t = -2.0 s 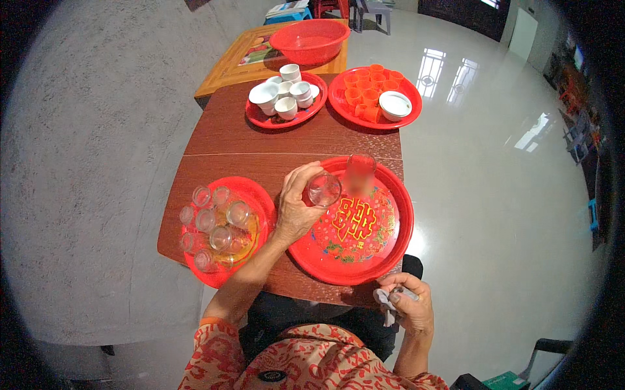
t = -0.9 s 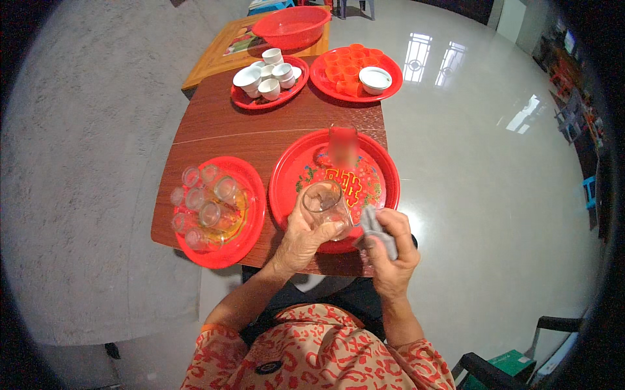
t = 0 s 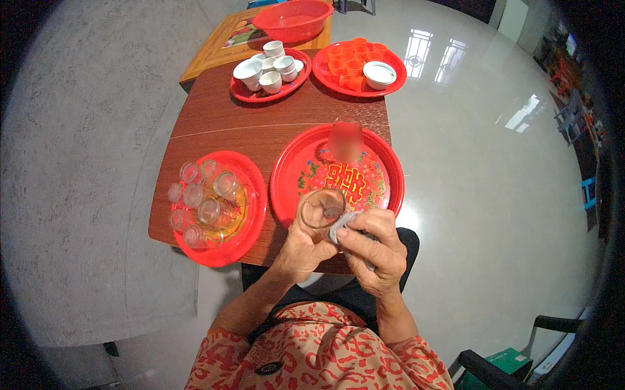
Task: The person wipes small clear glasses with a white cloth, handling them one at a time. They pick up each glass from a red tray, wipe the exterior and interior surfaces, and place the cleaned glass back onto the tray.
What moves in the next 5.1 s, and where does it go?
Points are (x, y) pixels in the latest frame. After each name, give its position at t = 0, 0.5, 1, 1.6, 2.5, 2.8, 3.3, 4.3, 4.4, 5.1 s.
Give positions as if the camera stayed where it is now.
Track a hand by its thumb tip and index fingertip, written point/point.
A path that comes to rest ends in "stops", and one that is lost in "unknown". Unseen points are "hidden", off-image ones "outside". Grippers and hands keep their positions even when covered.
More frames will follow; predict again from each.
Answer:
clear drinking glass with printed logo: (325, 214) (336, 228) (324, 223) (326, 222) (326, 226) (321, 219) (333, 230) (335, 242) (336, 242) (342, 239)
small grayish-white cloth: (348, 231) (368, 217) (351, 236) (352, 220) (362, 224) (346, 245) (376, 230) (369, 236) (370, 236) (374, 253)
left hand: (342, 245)/(333, 197) (350, 255)/(340, 201) (332, 250)/(325, 193) (339, 245)/(327, 193) (333, 251)/(328, 196) (322, 241)/(323, 188) (338, 250)/(338, 203) (335, 260)/(350, 218) (335, 258)/(350, 217) (337, 253)/(356, 213)
right hand: (341, 247)/(341, 232) (360, 221)/(359, 205) (349, 249)/(348, 234) (344, 234)/(346, 218) (354, 234)/(353, 217) (342, 260)/(340, 246) (372, 235)/(372, 222) (366, 255)/(356, 242) (366, 255)/(357, 242) (369, 258)/(363, 234)

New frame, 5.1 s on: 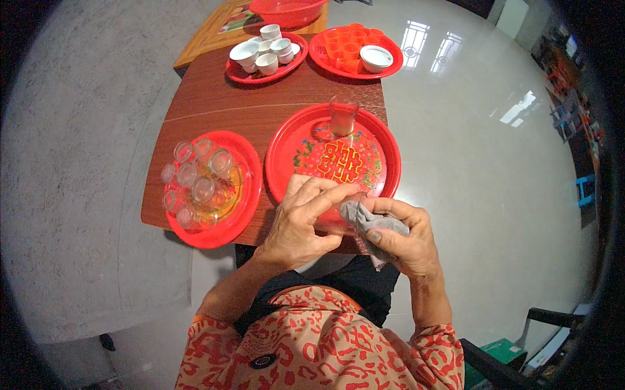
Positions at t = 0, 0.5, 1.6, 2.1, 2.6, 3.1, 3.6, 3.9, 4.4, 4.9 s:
clear drinking glass with printed logo: (340, 214) (341, 214) (337, 220) (344, 215) (338, 208) (325, 195) (312, 156) (318, 150) (316, 162) (337, 196)
small grayish-white cloth: (373, 228) (380, 233) (354, 226) (383, 223) (380, 232) (370, 218) (379, 235) (379, 236) (385, 212) (366, 194)
left hand: (335, 230)/(355, 188) (334, 231)/(337, 188) (333, 234)/(339, 197) (338, 229)/(343, 191) (332, 221)/(336, 187) (335, 219)/(330, 178) (292, 168)/(318, 135) (296, 162)/(327, 131) (317, 175)/(315, 147) (337, 201)/(340, 173)
right hand: (369, 233)/(362, 209) (373, 233)/(367, 217) (368, 249)/(351, 230) (379, 229)/(369, 208) (378, 242)/(368, 224) (363, 226)/(368, 206) (373, 240)/(372, 223) (375, 240)/(373, 223) (372, 221)/(382, 198) (356, 200)/(365, 170)

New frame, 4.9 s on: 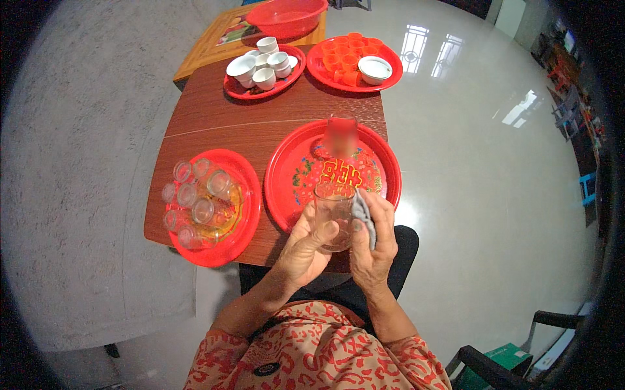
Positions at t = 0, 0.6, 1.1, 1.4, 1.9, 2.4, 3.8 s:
clear drinking glass with printed logo: (334, 218) (334, 217) (330, 230) (329, 233) (330, 232) (335, 230) (348, 246)
small grayish-white cloth: (363, 216) (350, 237) (361, 247) (351, 240) (358, 234) (366, 260) (363, 225)
left hand: (334, 224)/(338, 194) (333, 228)/(338, 196) (339, 259)/(340, 209) (335, 266)/(342, 213) (338, 259)/(338, 213) (344, 253)/(339, 211) (344, 272)/(329, 204)
right hand: (353, 222)/(363, 192) (347, 252)/(346, 228) (373, 259)/(353, 242) (369, 261)/(352, 245) (372, 253)/(350, 231) (359, 277)/(354, 257) (362, 229)/(349, 222)

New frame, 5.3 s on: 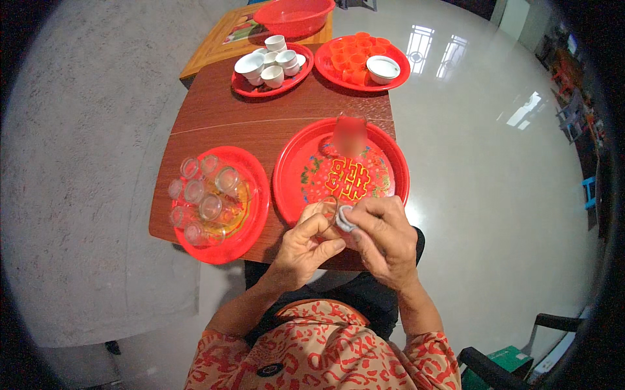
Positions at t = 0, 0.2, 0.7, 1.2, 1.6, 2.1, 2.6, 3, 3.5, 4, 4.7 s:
clear drinking glass with printed logo: (338, 222) (344, 226) (335, 220) (338, 217) (337, 228) (342, 235) (337, 240) (348, 247) (339, 245) (336, 242) (346, 255)
small grayish-white cloth: (347, 218) (348, 208) (348, 223) (359, 211) (353, 240) (377, 231) (351, 254) (359, 233) (343, 254) (340, 240) (358, 231)
left hand: (343, 246)/(340, 241) (341, 243)/(335, 241) (335, 241)/(330, 239) (333, 236)/(328, 237) (329, 242)/(319, 244) (332, 252)/(317, 253) (334, 265)/(325, 263) (338, 267)/(323, 266) (347, 271)/(346, 263) (341, 268)/(335, 264) (341, 280)/(330, 281)
right hand: (352, 232)/(350, 211) (355, 222)/(349, 200) (358, 239)/(350, 215) (365, 230)/(363, 206) (358, 252)/(355, 233) (376, 241)/(368, 221) (361, 266)/(355, 247) (367, 244)/(358, 227) (354, 265)/(347, 249) (349, 259)/(345, 238) (356, 235)/(341, 223)

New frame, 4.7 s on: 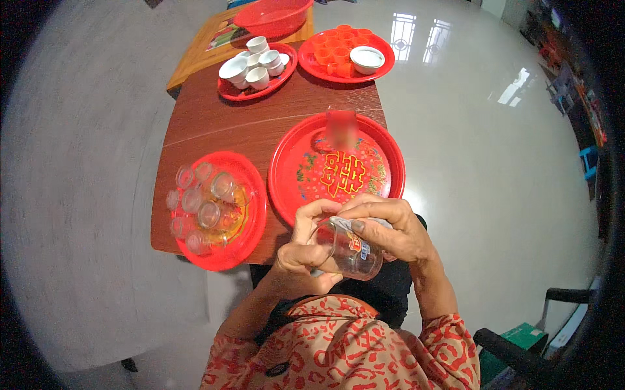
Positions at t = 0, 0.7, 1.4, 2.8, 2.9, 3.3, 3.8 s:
clear drinking glass with printed logo: (348, 249) (345, 215) (349, 225) (350, 221) (350, 223) (356, 239) (358, 241)
small grayish-white cloth: (356, 224) (379, 215) (385, 228) (351, 237) (350, 237) (355, 216) (360, 245)
left hand: (345, 275)/(334, 276) (339, 236)/(340, 234) (332, 235)/(346, 236) (348, 241)/(355, 224) (349, 242)/(356, 223) (352, 259)/(355, 255) (354, 266)/(359, 260)
right hand: (355, 228)/(339, 218) (364, 230)/(371, 191) (377, 238)/(374, 223) (348, 255)/(340, 242) (347, 253)/(340, 239) (362, 230)/(355, 212) (367, 259)/(358, 240)

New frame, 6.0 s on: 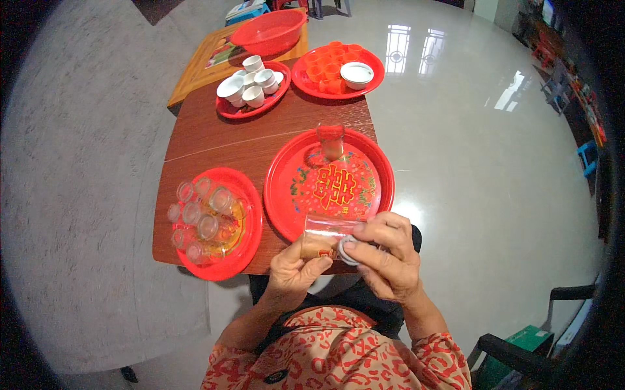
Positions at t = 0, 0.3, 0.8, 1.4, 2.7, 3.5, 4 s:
clear drinking glass with printed logo: (334, 240) (330, 236) (319, 222) (319, 223) (329, 236) stops
small grayish-white cloth: (350, 250) (366, 213) (352, 225) (367, 229) (363, 225) (370, 223) (363, 234)
left hand: (327, 261)/(331, 253) (322, 257)/(327, 247) (303, 237)/(309, 220) (299, 237)/(306, 231) (325, 255)/(323, 250) stops
right hand: (356, 261)/(349, 244) (375, 228)/(362, 203) (350, 255)/(350, 219) (365, 242)/(364, 226) (366, 231)/(356, 220) (365, 234)/(362, 214) (358, 247)/(360, 229)

